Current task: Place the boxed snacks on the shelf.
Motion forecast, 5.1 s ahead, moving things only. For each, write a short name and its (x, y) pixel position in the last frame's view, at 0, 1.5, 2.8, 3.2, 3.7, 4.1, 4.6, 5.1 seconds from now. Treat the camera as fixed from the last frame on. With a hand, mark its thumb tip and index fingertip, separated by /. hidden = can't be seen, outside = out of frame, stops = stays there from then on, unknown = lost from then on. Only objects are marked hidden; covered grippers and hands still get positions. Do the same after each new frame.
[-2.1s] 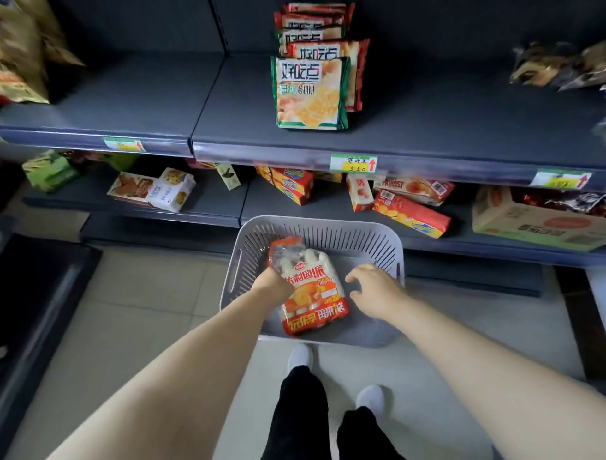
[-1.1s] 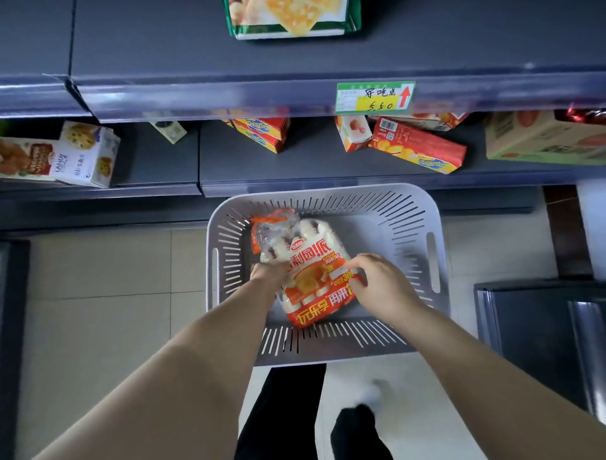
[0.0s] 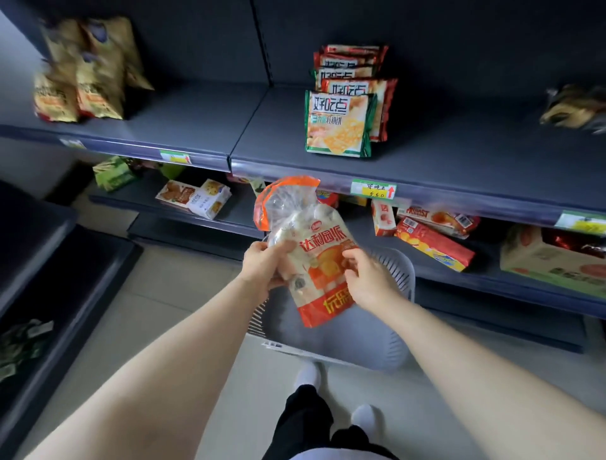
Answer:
orange and white Daliyuan pie bag: (312, 256) (249, 240) (247, 78) outside outside outside outside outside
gray slotted plastic basket: (336, 313) (336, 313) (336, 313) (336, 313) (336, 313) (336, 313) (336, 313) (328, 302)
left hand: (297, 245)/(282, 249) (186, 232)/(198, 249) (181, 121)/(177, 89) outside outside outside outside (238, 253)/(225, 239)
right hand: (345, 267)/(342, 250) (260, 272)/(294, 255) (279, 139)/(331, 118) outside outside outside (378, 62)/outside (350, 279)/(361, 259)

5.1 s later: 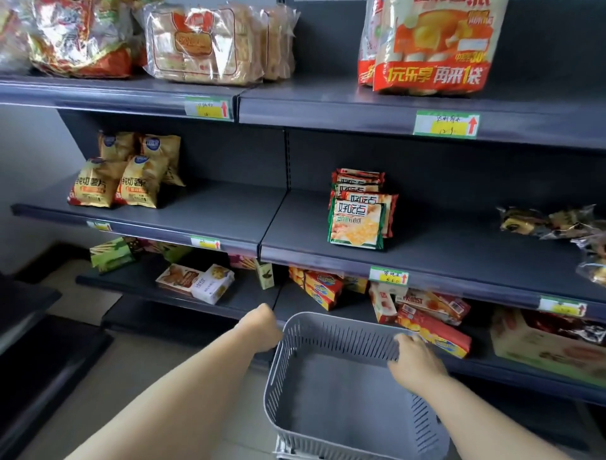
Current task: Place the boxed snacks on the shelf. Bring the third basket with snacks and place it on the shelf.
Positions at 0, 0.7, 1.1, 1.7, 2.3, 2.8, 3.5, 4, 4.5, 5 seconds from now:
gray slotted plastic basket: (352, 391) (359, 386) (325, 378) outside outside hidden hidden hidden hidden hidden
left hand: (281, 332)/(264, 319) (271, 400)/(261, 395) (229, 401)/(232, 402) outside unknown
right hand: (390, 357)/(394, 337) (426, 407)/(438, 364) (390, 357)/(399, 353) (143, 384)/(161, 355) outside unknown

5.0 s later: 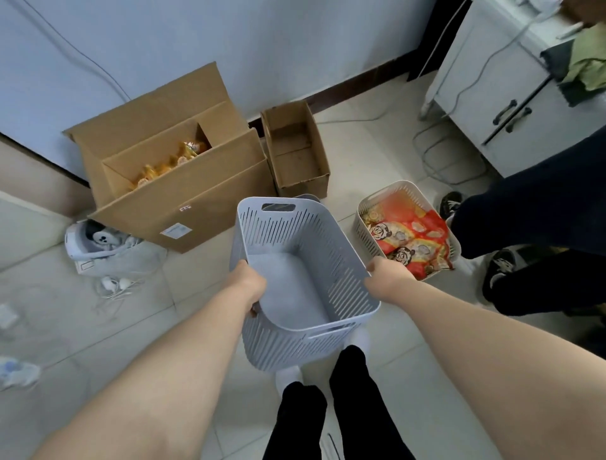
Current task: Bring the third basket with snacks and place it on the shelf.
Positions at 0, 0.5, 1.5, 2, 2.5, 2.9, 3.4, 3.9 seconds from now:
gray slotted plastic basket: (298, 280) (308, 245) (295, 236) stops
cream slotted plastic basket: (407, 233) (407, 233) (407, 233) (405, 230) (400, 291) (398, 294) (424, 318) (489, 406)
left hand: (253, 281)/(255, 275) (281, 252)/(274, 246) (373, 267)/(377, 262) (367, 256)/(361, 248) (369, 261)/(366, 249) (371, 257)/(364, 251) (395, 272)/(391, 265) (474, 338)/(465, 314)
right hand: (368, 277)/(371, 267) (368, 268)/(368, 264) (407, 283)/(407, 276) (400, 288)/(399, 277) (422, 331)/(444, 343) (421, 342)/(422, 339) (464, 377)/(463, 372) outside

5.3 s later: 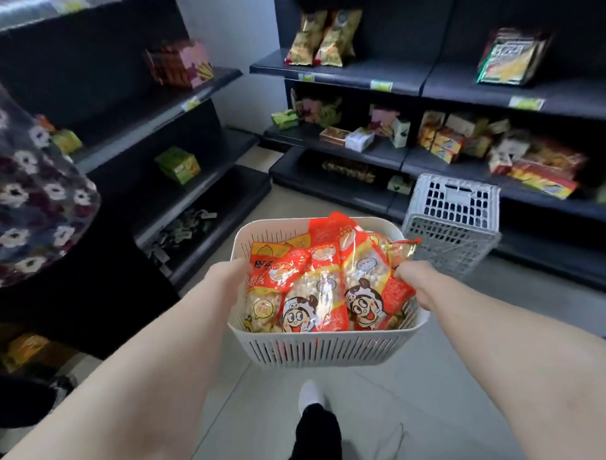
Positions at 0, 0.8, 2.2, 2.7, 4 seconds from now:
cream slotted plastic basket: (327, 292) (426, 185) (474, 173) (468, 179) (468, 179)
red Wangzai snack bag with yellow cartoon: (272, 285) (272, 285) (272, 285) (451, 148) (503, 105)
left hand: (256, 272)/(247, 275) (383, 150)/(377, 152) (445, 146)/(433, 152) (437, 130)/(443, 132) (506, 103)/(492, 107)
right hand: (401, 276)/(398, 278) (487, 186)/(487, 188) (525, 162)/(535, 167) (475, 155)/(473, 156) (527, 100)/(519, 102)

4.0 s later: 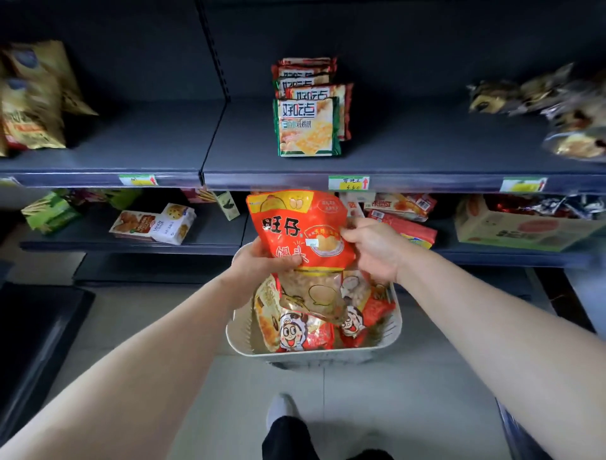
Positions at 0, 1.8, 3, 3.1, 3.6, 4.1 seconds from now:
red Wangzai snack bag with yellow cartoon: (305, 248) (350, 256) outside outside outside hidden
red Wangzai snack bag with white cartoon: (305, 332) (301, 302) (482, 282) (538, 266) outside hidden
left hand: (304, 261)/(293, 244) (306, 294)/(294, 310) (484, 310)/(463, 284) (530, 293)/(508, 265) outside unknown
right hand: (336, 235)/(329, 228) (347, 272)/(361, 263) outside outside outside unknown

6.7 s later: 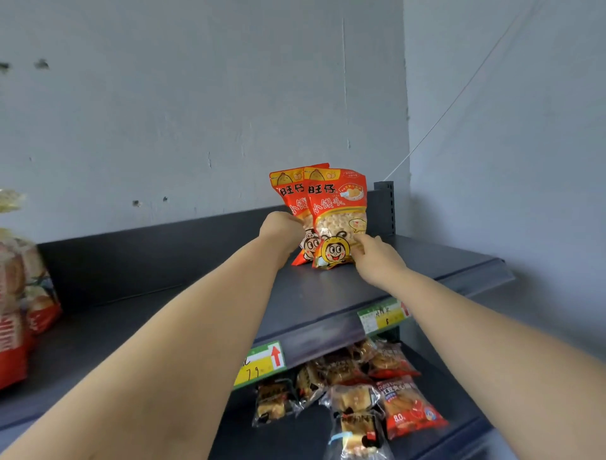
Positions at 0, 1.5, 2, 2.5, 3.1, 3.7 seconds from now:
red Wangzai snack bag with yellow cartoon: (337, 216) (283, 340) hidden hidden hidden hidden
right hand: (353, 245)/(351, 235) outside outside outside outside unknown

